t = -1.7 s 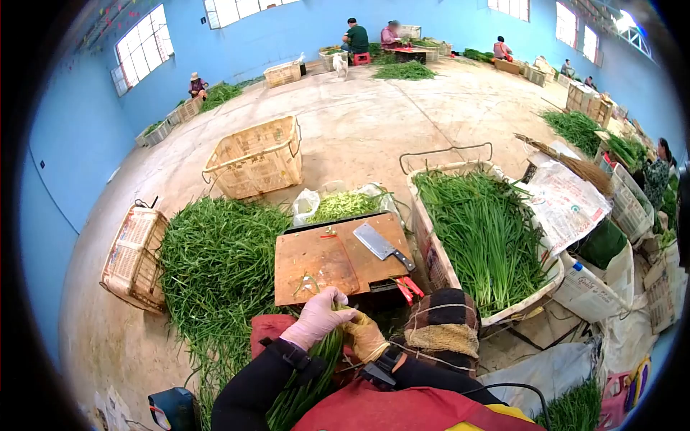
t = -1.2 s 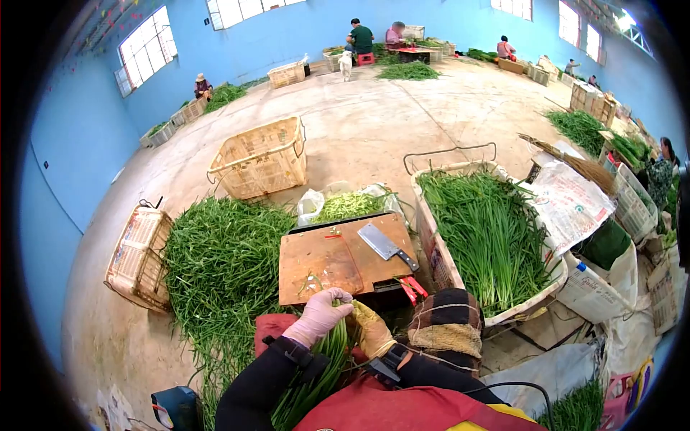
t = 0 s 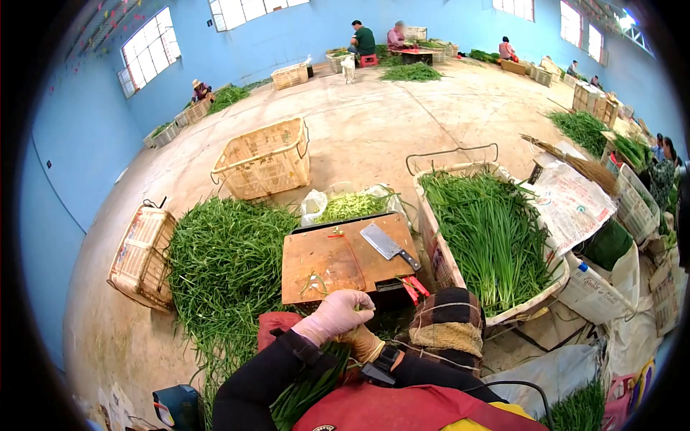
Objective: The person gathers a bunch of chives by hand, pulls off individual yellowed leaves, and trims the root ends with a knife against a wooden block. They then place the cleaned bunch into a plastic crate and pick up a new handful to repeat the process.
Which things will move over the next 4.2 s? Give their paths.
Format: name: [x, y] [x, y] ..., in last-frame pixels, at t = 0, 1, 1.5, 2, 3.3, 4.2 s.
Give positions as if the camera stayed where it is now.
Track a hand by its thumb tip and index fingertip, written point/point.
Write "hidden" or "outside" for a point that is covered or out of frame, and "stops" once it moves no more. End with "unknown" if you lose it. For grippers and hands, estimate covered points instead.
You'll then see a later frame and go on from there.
bunch of green chives: [318, 375] [319, 376] [388, 297] [419, 270] [235, 302] [317, 253]
left hand: [371, 312]/[370, 307] [373, 317]/[371, 313] [364, 337]/[367, 282] [283, 311]/[280, 294] [207, 254]/[197, 248] [311, 233]/[315, 214]
right hand: [330, 333]/[324, 317] [335, 336]/[323, 323] [400, 271]/[388, 267] [495, 235]/[493, 221] [311, 288]/[305, 274] [358, 275]/[359, 261]

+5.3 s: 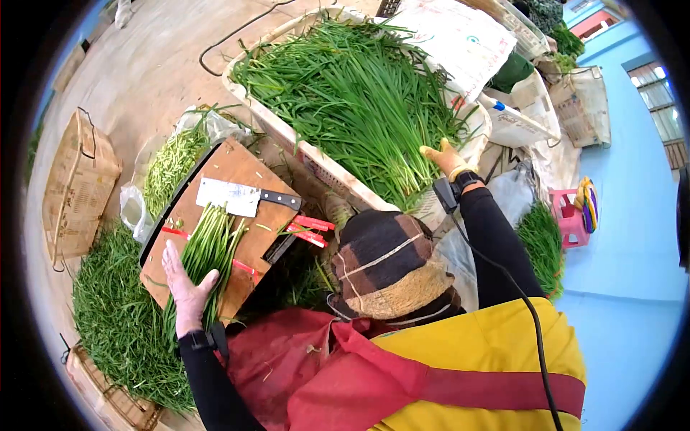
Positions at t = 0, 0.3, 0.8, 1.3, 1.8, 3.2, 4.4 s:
bunch of green chives: [205, 259] [200, 277] stops
bunch of green chives: [383, 124] [383, 124] [364, 112] [369, 107] [371, 109] [381, 111] [380, 116]
left hand: [213, 273]/[170, 239] [215, 312]/[172, 281] [208, 354]/[171, 341] [204, 355]/[171, 344] [203, 354]/[171, 343] [203, 353]/[176, 341] [216, 317]/[196, 299]
right hand: [419, 149]/[439, 137] [414, 155]/[424, 152] [392, 181]/[417, 146] [395, 178]/[418, 146] [392, 171]/[401, 144] [383, 157]/[386, 156] [402, 161]/[389, 165]

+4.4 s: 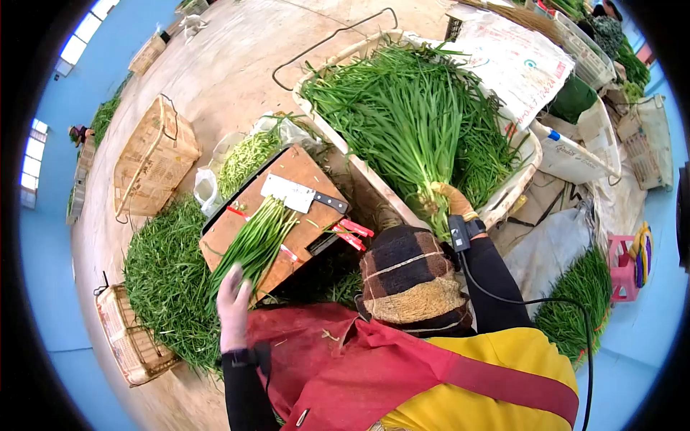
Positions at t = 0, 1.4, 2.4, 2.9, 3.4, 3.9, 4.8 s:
bunch of green chives: [420, 138] [424, 131] [285, 276] [243, 334] [244, 369] [244, 388] [241, 416]
long thin curved chive stalk: hidden hidden [46, 216] [81, 331] [94, 368] [119, 400] outside
left hand: [248, 280]/[237, 263] [418, 217]/[416, 202] [96, 220]/[118, 198] [111, 330]/[112, 301] [129, 371]/[132, 351] [159, 398]/[167, 395] outside
right hand: [437, 182]/[426, 185] [425, 192]/[419, 179] [402, 316]/[384, 275] [372, 338]/[331, 300] [348, 354]/[307, 321] [334, 368]/[290, 340] [321, 378]/[276, 365]

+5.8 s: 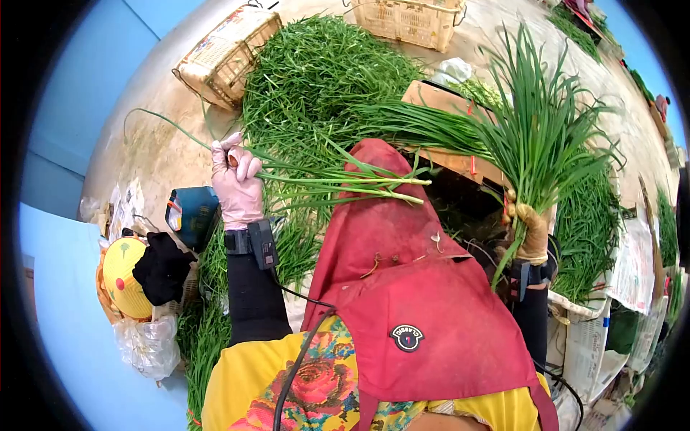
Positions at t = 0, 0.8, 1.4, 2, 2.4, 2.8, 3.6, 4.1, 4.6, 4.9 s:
bunch of green chives: [534, 145] [381, 135] [376, 135] [377, 137] [425, 127] [518, 120] [448, 132] [451, 144] [458, 123] [529, 141]
few loose chive stalks: [340, 185] [316, 196] [316, 196] [316, 196] [361, 180] hidden hidden hidden hidden hidden
long thin curved chive stalk: [196, 138] [198, 165] [219, 189] hidden hidden hidden hidden hidden hidden hidden
left hand: [214, 144]/[234, 133] [217, 166]/[237, 161] [226, 210]/[235, 218] [331, 206]/[328, 166] [346, 193]/[348, 149] [303, 64]/[282, 26] [465, 151]/[470, 155] [460, 118]/[473, 113] [495, 137]/[491, 128] [538, 157]/[529, 147]
right hand: [522, 203]/[521, 182] [396, 201]/[395, 175] [399, 201]/[398, 178] [395, 202]/[396, 176] [435, 190]/[433, 171] [502, 189]/[499, 168] [482, 236]/[491, 190] [463, 246]/[474, 203] [468, 244]/[484, 196] [529, 208]/[532, 172]

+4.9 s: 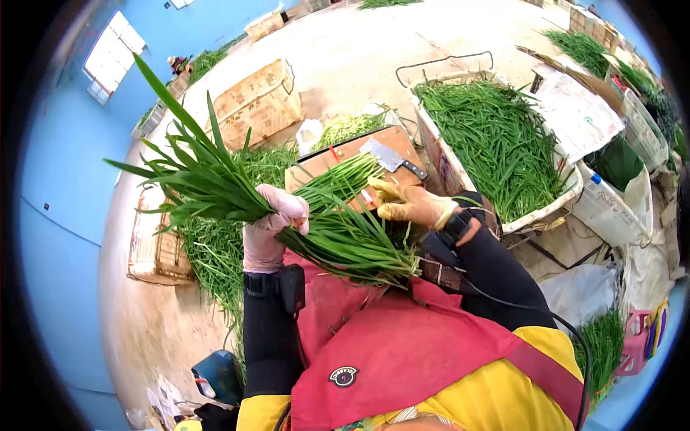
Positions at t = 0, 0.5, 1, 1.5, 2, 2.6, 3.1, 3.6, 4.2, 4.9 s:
bunch of green chives: [275, 210] [282, 174] [298, 177] [314, 196] [295, 170] [252, 205] [235, 190] [245, 192] [203, 182] [201, 181]
left hand: [279, 219]/[291, 205] [302, 156]/[306, 154] [304, 165]/[295, 152] [340, 194]/[336, 194] [319, 147]/[318, 144] [190, 149]/[203, 155] [125, 121]/[154, 137] [141, 137]/[159, 140] [120, 143]/[144, 131] [116, 144]/[141, 130]
right hand: [378, 214]/[372, 178] [334, 228]/[322, 159] [324, 219]/[315, 179] [347, 250]/[334, 218] [415, 175]/[403, 150] [429, 171]/[373, 177] [421, 167]/[393, 168] [385, 169]/[346, 170] [409, 185]/[389, 181] [335, 224]/[329, 220]

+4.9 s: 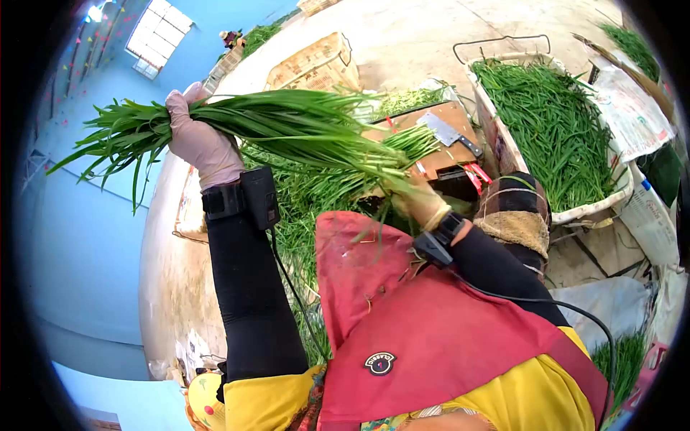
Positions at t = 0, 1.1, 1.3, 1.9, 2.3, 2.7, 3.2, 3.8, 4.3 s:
bunch of green chives: [253, 129] [255, 162] [272, 161] [268, 164] [267, 162] [239, 149] [265, 143] [258, 147] [265, 143]
left hand: [170, 94]/[196, 82] [139, 141]/[160, 130] [157, 131]/[178, 126] [148, 146]/[168, 136] [166, 124]/[195, 121] [131, 147]/[152, 128] [158, 133]/[181, 115] [149, 142]/[166, 123] [157, 140]/[173, 120]
right hand: [385, 185]/[380, 181] [422, 154]/[399, 153] [373, 181]/[356, 170] [396, 187]/[368, 186] [360, 198]/[351, 188] [408, 217]/[406, 222] [359, 186]/[340, 190] [401, 211]/[395, 221] [403, 187]/[397, 193]

